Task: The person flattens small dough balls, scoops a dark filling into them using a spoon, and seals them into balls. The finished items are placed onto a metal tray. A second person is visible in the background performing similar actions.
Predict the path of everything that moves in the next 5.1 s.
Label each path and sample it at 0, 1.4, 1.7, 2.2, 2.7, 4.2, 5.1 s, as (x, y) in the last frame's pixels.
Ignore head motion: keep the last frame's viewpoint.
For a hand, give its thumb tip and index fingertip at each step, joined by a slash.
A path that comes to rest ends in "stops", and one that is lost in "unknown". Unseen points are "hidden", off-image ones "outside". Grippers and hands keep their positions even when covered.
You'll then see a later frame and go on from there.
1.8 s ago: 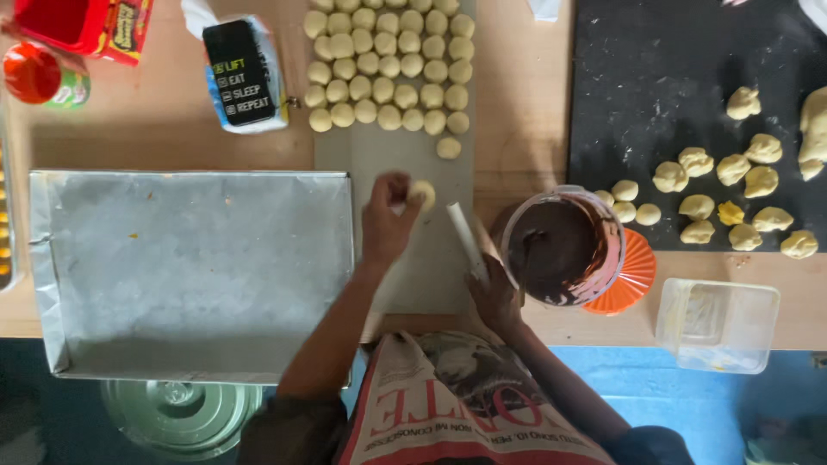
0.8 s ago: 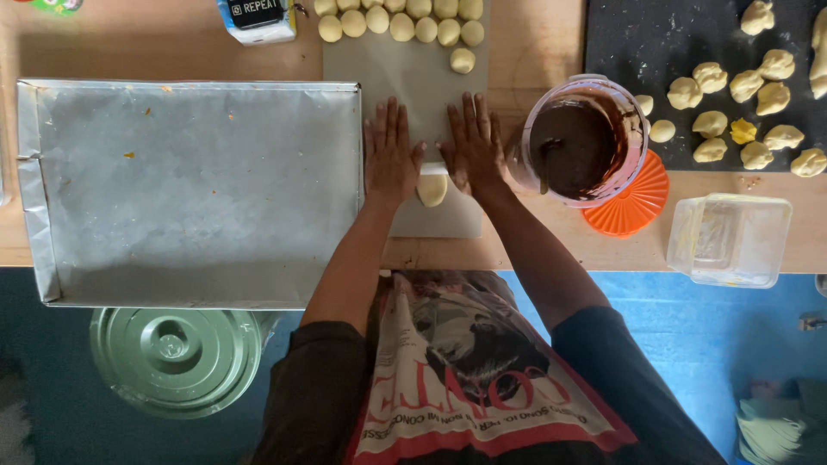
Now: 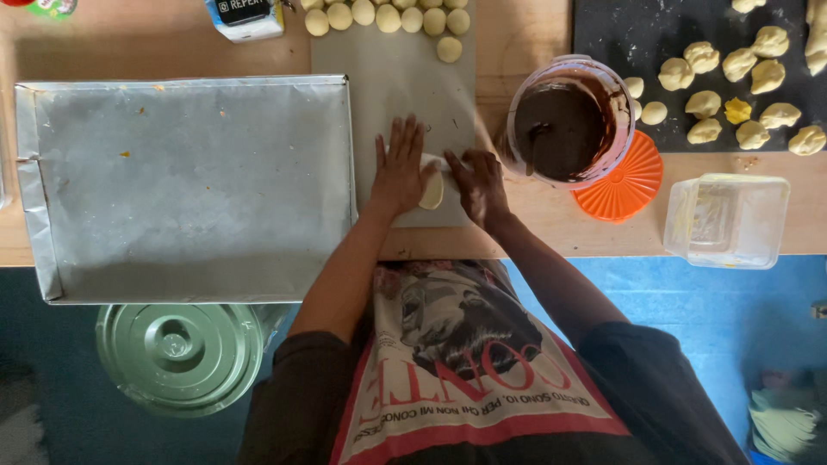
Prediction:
white rolling pin: (437, 161) (450, 136) stops
metal spoon: (531, 151) (548, 138) (548, 128) (574, 127) (556, 163) (614, 154) (559, 158)
small dough ball: (430, 189) (422, 145) (430, 152) (430, 166) (424, 170) (514, 134) (530, 135)
left hand: (439, 162)/(421, 126) (415, 136)/(419, 130) (407, 139)/(418, 142) (416, 154)/(418, 140) (415, 153)/(420, 162) (502, 131)/(496, 115) (502, 129)/(513, 115)
right hand: (457, 173)/(447, 154) (552, 148)/(546, 149) (573, 130)/(577, 136) (624, 148)/(609, 142) (589, 177)/(582, 177) (649, 192)/(635, 181) (607, 178)/(599, 165)

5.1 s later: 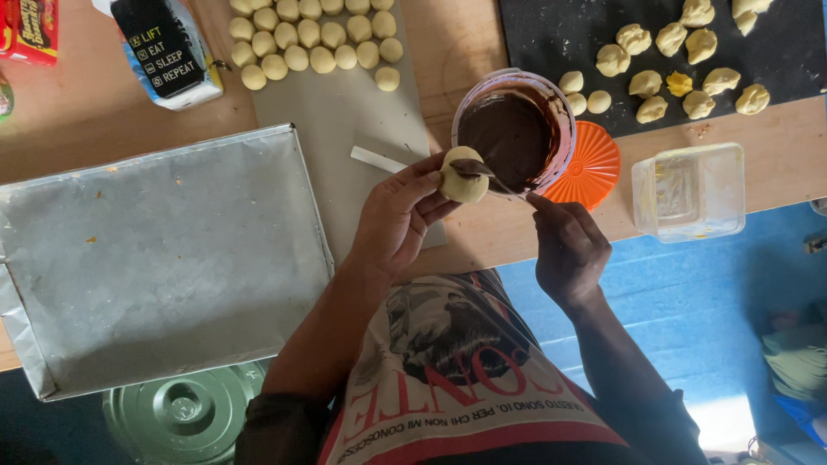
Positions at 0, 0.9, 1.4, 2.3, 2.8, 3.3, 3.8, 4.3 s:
metal spoon: (501, 185) (499, 187) (533, 174) (544, 174) stops
small dough ball: (464, 174) (460, 173) (455, 165) (421, 219) (403, 229) (381, 208) (381, 208) (375, 191)
left hand: (435, 176)/(446, 157) (437, 175)/(443, 151) (433, 169)/(440, 149) (404, 219)/(408, 198) (385, 235)/(389, 213) (353, 213)/(363, 198) (373, 218)/(372, 192) (361, 203)/(356, 179)
right hand: (542, 206)/(531, 197) (536, 213)/(553, 209) (566, 200)/(558, 194) (450, 204)/(429, 201) (418, 208)/(414, 206) (377, 217)/(387, 194) (381, 205)/(385, 204) (406, 197)/(395, 180)

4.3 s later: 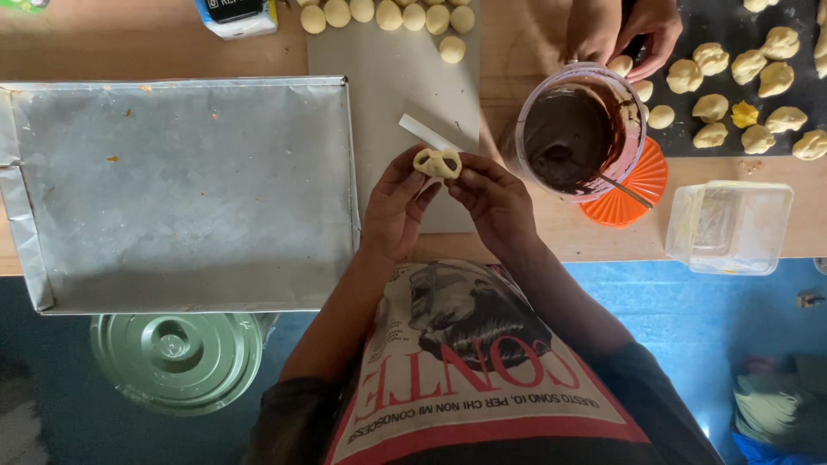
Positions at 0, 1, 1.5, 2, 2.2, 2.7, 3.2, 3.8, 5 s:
small dough ball: (437, 164) (436, 167) (444, 181) (429, 171) (432, 166) (434, 165) (430, 179) (427, 183) (425, 187)
left hand: (420, 173)/(419, 147) (435, 176)/(429, 158) (438, 183)/(441, 157) (408, 163)/(413, 152) (409, 163)/(414, 148) (410, 167)/(413, 157) (405, 180)/(411, 171) (428, 197)/(410, 143) (395, 190)/(373, 131)
right hand: (468, 177)/(459, 156) (440, 172)/(443, 167) (458, 174)/(461, 170) (479, 172)/(465, 154) (443, 186)/(457, 160) (458, 168)/(456, 157) (455, 177)/(457, 179) (441, 176)/(436, 172) (426, 184)/(431, 179)

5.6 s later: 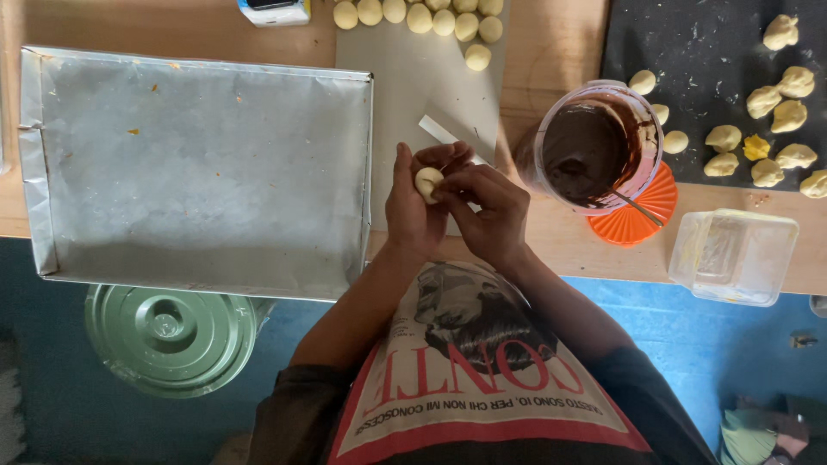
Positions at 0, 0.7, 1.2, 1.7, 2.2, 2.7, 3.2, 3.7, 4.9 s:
small dough ball: (429, 185) (434, 189) (424, 180) (424, 186) (420, 173) (410, 175) (369, 138) (339, 103) (344, 108)
left hand: (401, 146)/(449, 148) (431, 152)/(457, 150) (406, 142)/(443, 145) (419, 148)/(448, 148) (405, 141)/(438, 136) (409, 141)/(432, 140) (370, 130)/(367, 124) (348, 115)/(329, 85) (461, 73)/(466, 50)
right hand: (438, 187)/(441, 181) (438, 191)/(434, 193) (434, 182)/(422, 179) (427, 185)/(420, 191) (430, 176)/(421, 173) (408, 166)/(397, 174) (404, 158)/(399, 125) (425, 181)/(423, 158) (459, 163)/(457, 155)

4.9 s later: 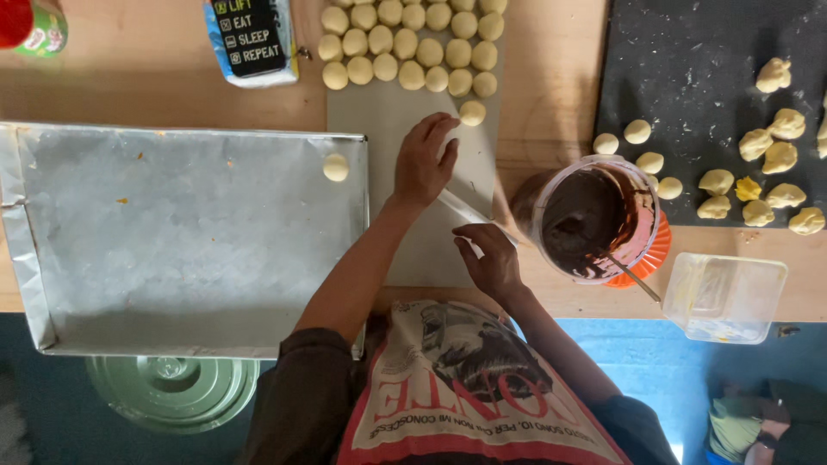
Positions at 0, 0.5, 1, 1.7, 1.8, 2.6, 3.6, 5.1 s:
white rolling pin: (470, 213) (470, 213) (465, 187) (465, 186) (466, 186) (452, 183) (446, 221) (476, 207)
small dough ball: hidden hidden hidden hidden hidden (415, 169) (443, 230) (454, 237)
left hand: (455, 141)/(459, 121) (484, 129)/(482, 118) outside outside outside (412, 181)/(394, 125) (451, 231)/(426, 183) (449, 209)/(442, 177)
right hand: (457, 237)/(455, 230) (476, 228)/(477, 215) (485, 218)/(480, 202) (482, 217)/(481, 201) (484, 217)/(482, 199) (470, 221)/(467, 196) (457, 225)/(465, 193) (480, 231)/(491, 211)

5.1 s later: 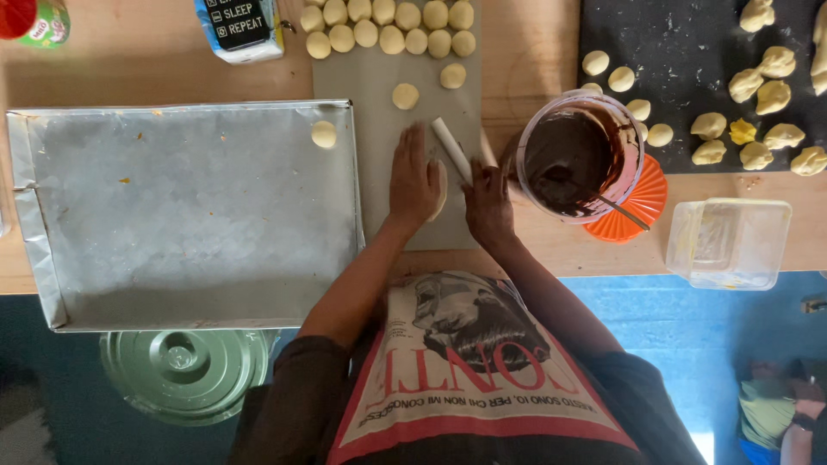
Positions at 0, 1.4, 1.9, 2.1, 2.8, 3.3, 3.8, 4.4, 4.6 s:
metal spoon: (607, 201) (607, 201) (574, 175) (574, 171) (573, 182) (570, 199) (572, 212) (565, 206) (560, 209)
small dough ball: (438, 189) (457, 177) (433, 170) (442, 177) (432, 195) (457, 209) (471, 204) (533, 195) (521, 201)
left hand: (431, 160)/(422, 127) (425, 173)/(440, 173) (412, 167)/(423, 158) (433, 184)/(434, 162) (424, 184)/(427, 172) (452, 209)/(444, 189) (458, 198)/(461, 191) (489, 176)/(520, 174) (480, 174)/(512, 174)
right hand: (466, 184)/(474, 162) (459, 194)/(464, 176) (579, 181)/(600, 183) (598, 186)/(600, 191) (603, 211)/(591, 205) (606, 221)/(603, 214) (607, 238)/(602, 235) (605, 221)/(601, 214) (599, 222)/(596, 218)

